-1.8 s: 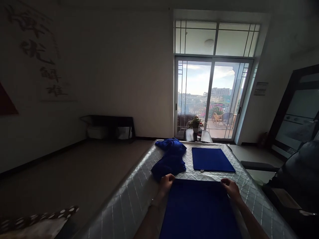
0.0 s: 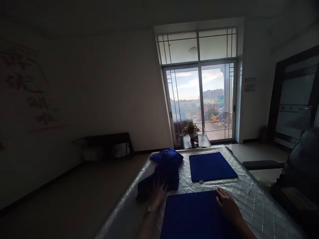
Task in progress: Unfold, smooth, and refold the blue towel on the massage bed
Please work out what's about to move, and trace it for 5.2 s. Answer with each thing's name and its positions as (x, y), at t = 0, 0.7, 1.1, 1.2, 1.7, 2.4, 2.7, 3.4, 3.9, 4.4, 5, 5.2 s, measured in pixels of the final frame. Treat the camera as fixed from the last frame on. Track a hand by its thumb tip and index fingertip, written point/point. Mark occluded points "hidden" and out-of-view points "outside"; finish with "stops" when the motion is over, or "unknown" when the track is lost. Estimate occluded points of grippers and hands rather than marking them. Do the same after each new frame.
left hand: (166, 185)/(166, 179) (185, 190)/(188, 183) (215, 204)/(213, 193) (206, 204)/(203, 193) (179, 206)/(175, 196) (185, 201)/(178, 194) (224, 202)/(221, 192) (180, 205)/(175, 195) (180, 205)/(173, 196) (178, 205)/(174, 195) (222, 213)/(215, 200) (205, 214)/(198, 201)
right hand: (217, 197)/(214, 189) (218, 198)/(214, 189) (218, 202)/(213, 192) (219, 201)/(213, 191) (217, 201)/(214, 191) (215, 202)/(217, 191) (220, 206)/(217, 192) (216, 202)/(218, 191) (217, 203)/(218, 191) (216, 209)/(219, 196) (219, 212)/(218, 197) (218, 209)/(219, 196)

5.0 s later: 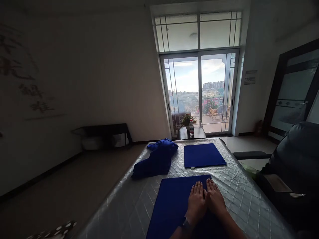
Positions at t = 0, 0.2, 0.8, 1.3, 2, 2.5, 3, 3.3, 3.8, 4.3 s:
left hand: (208, 192)/(204, 182) (193, 193)/(188, 183) (174, 193)/(167, 185) (173, 193)/(166, 185) (213, 209)/(211, 195) (178, 209)/(174, 195) (170, 211)/(166, 197) (170, 211)/(167, 196) (210, 230)/(209, 207) (176, 237)/(175, 214)
right hand: (206, 191)/(207, 180) (205, 189)/(207, 180) (204, 189)/(207, 180) (208, 200)/(209, 189) (210, 203)/(207, 191) (209, 201)/(209, 189) (208, 205)/(206, 192) (209, 216)/(210, 201) (210, 217)/(208, 203) (210, 216)/(210, 201)

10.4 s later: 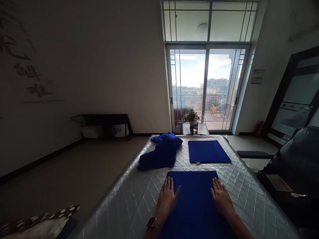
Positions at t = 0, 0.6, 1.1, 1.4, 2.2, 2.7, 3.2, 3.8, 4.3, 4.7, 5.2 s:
left hand: (180, 187)/(171, 178) (180, 187)/(172, 178) (179, 185)/(172, 178) (204, 182)/(199, 174) (178, 177)/(173, 171) (177, 177)/(171, 171) (177, 177)/(170, 171) (178, 178)/(170, 171) (212, 181)/(208, 174) (194, 180)/(189, 172) (182, 181)/(176, 172)
right hand: (213, 190)/(213, 180) (209, 180)/(211, 172) stops

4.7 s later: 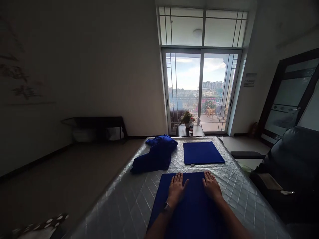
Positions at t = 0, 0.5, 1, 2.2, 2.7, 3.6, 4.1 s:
left hand: (188, 181)/(183, 174) (176, 183)/(171, 174) (176, 183)/(170, 175) (197, 182)/(194, 174) (169, 182)/(164, 175) (181, 180)/(176, 173) (195, 181)/(191, 174)

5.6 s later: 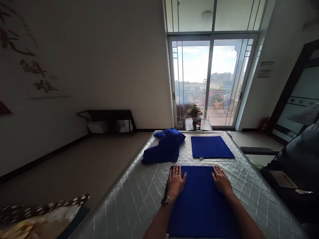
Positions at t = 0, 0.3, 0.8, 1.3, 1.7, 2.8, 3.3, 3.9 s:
left hand: (186, 173)/(180, 166) (186, 173)/(180, 166) (186, 173)/(180, 166) (186, 173)/(180, 166) (186, 173)/(180, 166) (186, 173)/(180, 166) (189, 171)/(182, 165) (209, 174)/(205, 167)

